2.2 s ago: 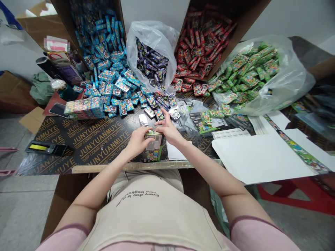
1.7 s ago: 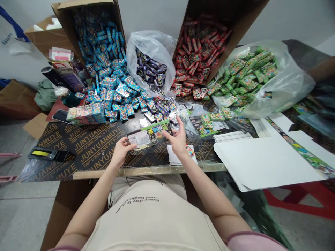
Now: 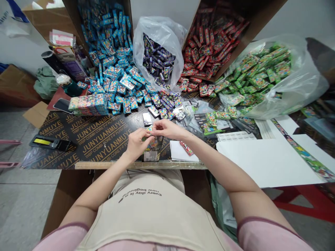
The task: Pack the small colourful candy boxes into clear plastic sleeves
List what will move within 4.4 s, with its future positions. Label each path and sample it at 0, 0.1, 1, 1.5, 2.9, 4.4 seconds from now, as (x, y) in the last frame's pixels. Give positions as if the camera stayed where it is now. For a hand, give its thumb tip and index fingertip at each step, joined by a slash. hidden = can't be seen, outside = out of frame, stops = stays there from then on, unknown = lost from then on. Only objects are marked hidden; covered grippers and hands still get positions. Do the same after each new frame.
filled clear candy sleeve: (152, 146) (151, 146) (70, 103) (94, 123) stops
clear sleeve with printed card: hidden hidden hidden hidden (210, 125) (150, 143)
left hand: (153, 136)/(150, 139) (154, 137)/(150, 136) (78, 109)/(77, 99) (99, 128)/(101, 122) (134, 146)/(139, 141) (154, 139)/(163, 137)
right hand: (150, 134)/(155, 133) (150, 132)/(154, 127) (168, 137)/(167, 135) (164, 142)/(163, 141) (193, 123)/(199, 119) (159, 132)/(162, 126)

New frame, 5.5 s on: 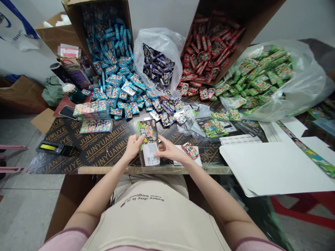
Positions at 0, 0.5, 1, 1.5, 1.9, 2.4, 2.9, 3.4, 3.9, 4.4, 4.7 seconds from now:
clear sleeve with printed card: (150, 142) (158, 147) (156, 150) (158, 149) (163, 150) (167, 152) (161, 151) (154, 151) (137, 148) (123, 145) (128, 147)
blue candy box: hidden hidden hidden hidden hidden hidden hidden (135, 112) (139, 108) (137, 141) (154, 147)
left hand: (147, 136)/(145, 143) (156, 143)/(155, 140) (154, 138)/(152, 135) (150, 136)/(147, 133) (153, 139)/(151, 131) (155, 145)/(156, 142) (157, 141)/(154, 139) (147, 141)/(150, 139) unknown
right hand: (153, 153)/(150, 138) (162, 129)/(162, 130) (161, 132)/(163, 131) (163, 137)/(163, 134) (166, 139)/(165, 137) (165, 140)/(161, 140) (163, 137)/(161, 140) (161, 141)/(157, 136) (137, 109)/(139, 104) (140, 151)/(142, 131) (156, 151)/(155, 134)

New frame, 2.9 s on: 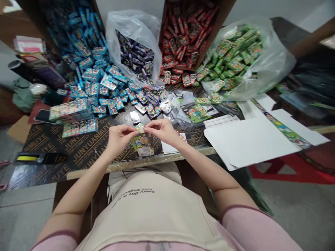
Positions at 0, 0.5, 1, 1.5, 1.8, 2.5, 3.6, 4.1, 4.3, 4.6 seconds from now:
clear sleeve with printed card: (143, 144) (138, 144) (121, 144) (108, 144) (115, 144) (120, 144) (119, 148) stops
blue candy box: hidden (113, 107) (122, 103) (122, 136) (140, 140) (137, 142) hidden hidden hidden hidden
stack of flat white cartons: (247, 142) (247, 142) (247, 142) (247, 142) (247, 142) (247, 142) (253, 140) (269, 138) (267, 140) (265, 140)
white label sheets: (221, 121) (221, 121) (221, 121) (221, 121) (221, 121) (221, 121) (221, 121) (226, 120) (230, 119) (234, 119)
left hand: (140, 133)/(137, 132) (131, 135)/(133, 133) unknown
right hand: (145, 129)/(144, 132) (144, 133)/(140, 129) (120, 104)/(122, 98) (127, 146)/(126, 126) (143, 144)/(140, 127) (139, 152)/(137, 131) (255, 152)/(262, 152) (281, 152)/(281, 148) (278, 154)/(278, 150) (276, 154)/(276, 150)

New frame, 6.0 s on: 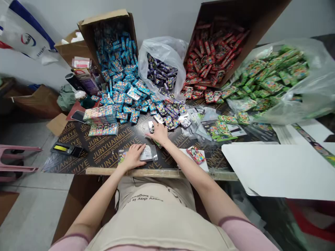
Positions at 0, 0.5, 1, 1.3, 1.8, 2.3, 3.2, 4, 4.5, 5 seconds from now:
purple candy box: (152, 126) (147, 143) (158, 151) (154, 154) hidden hidden hidden hidden hidden hidden
red candy box: hidden hidden hidden hidden hidden (200, 93) (165, 127) (162, 147) (153, 151) (152, 153)
red candy box: hidden hidden hidden hidden hidden hidden (168, 119) (164, 134) stops
left hand: (145, 163)/(147, 145) (144, 144)/(144, 148) (142, 164)/(145, 144) (141, 161)/(143, 139) (146, 154)/(142, 132) (147, 157)/(150, 142) (164, 119)/(165, 122) (145, 160)/(145, 138) (143, 161)/(141, 136) (146, 148)/(146, 142)
right hand: (149, 132)/(154, 122) (150, 150)/(145, 132) (160, 156)/(158, 141) (158, 161)/(153, 144) (154, 158)/(155, 139) (193, 99)/(199, 89) (164, 133)/(167, 119) (160, 157)/(161, 139) (155, 157)/(153, 140) (155, 149)/(150, 128)

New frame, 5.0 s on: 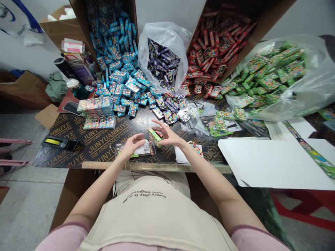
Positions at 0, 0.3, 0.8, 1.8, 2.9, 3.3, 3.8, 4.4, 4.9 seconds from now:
clear sleeve with printed card: (135, 149) (133, 150) (133, 150) (142, 152) (143, 150) (142, 152) (138, 148) (134, 148) (132, 148)
green candy box: (155, 136) (156, 137) (154, 146) (162, 146) (165, 145) (164, 149) (163, 145) (161, 140) (161, 141)
red candy box: (152, 147) hidden hidden (155, 156) hidden hidden hidden hidden hidden
left hand: (146, 142)/(145, 137) (157, 143)/(155, 134) (155, 143)/(154, 145) (147, 161)/(147, 135) (151, 161)/(149, 132) (150, 162)/(149, 133) (146, 159)/(144, 131) (142, 155)/(142, 132) (141, 155)/(141, 132)
right hand: (155, 144)/(150, 122) (152, 145)/(156, 125) (157, 158)/(157, 134) (164, 156)/(161, 135) (160, 154)/(161, 133) (160, 160)/(154, 138) (162, 154)/(162, 131) (164, 148)/(159, 133) (160, 150)/(159, 131)

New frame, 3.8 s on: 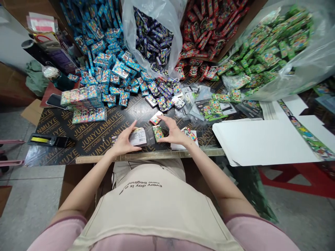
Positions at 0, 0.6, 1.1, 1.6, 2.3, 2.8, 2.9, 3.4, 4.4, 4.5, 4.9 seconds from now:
clear sleeve with printed card: (131, 139) (127, 139) (125, 139) (127, 138) (136, 134) (150, 132) (151, 132) (152, 133) (159, 136) stops
green candy box: (158, 133) (156, 128) (156, 129) (151, 124) (157, 128) hidden hidden hidden hidden hidden hidden
left hand: (141, 149)/(137, 120) (137, 145)/(135, 121) (136, 145)/(134, 122) (138, 145)/(133, 120) (149, 142)/(139, 111) (152, 122)/(146, 113) (145, 118)/(145, 116) (147, 119)/(144, 116) (154, 125)/(158, 124) stops
right hand: (157, 142)/(155, 119) (159, 136)/(153, 121) (156, 139)/(153, 120) (150, 135)/(152, 112) (157, 136)/(155, 115) (158, 105)/(156, 103) (156, 107)/(156, 104) (158, 116)/(160, 109) (175, 123)/(173, 120) (178, 127)/(177, 126) (183, 132)/(181, 126)

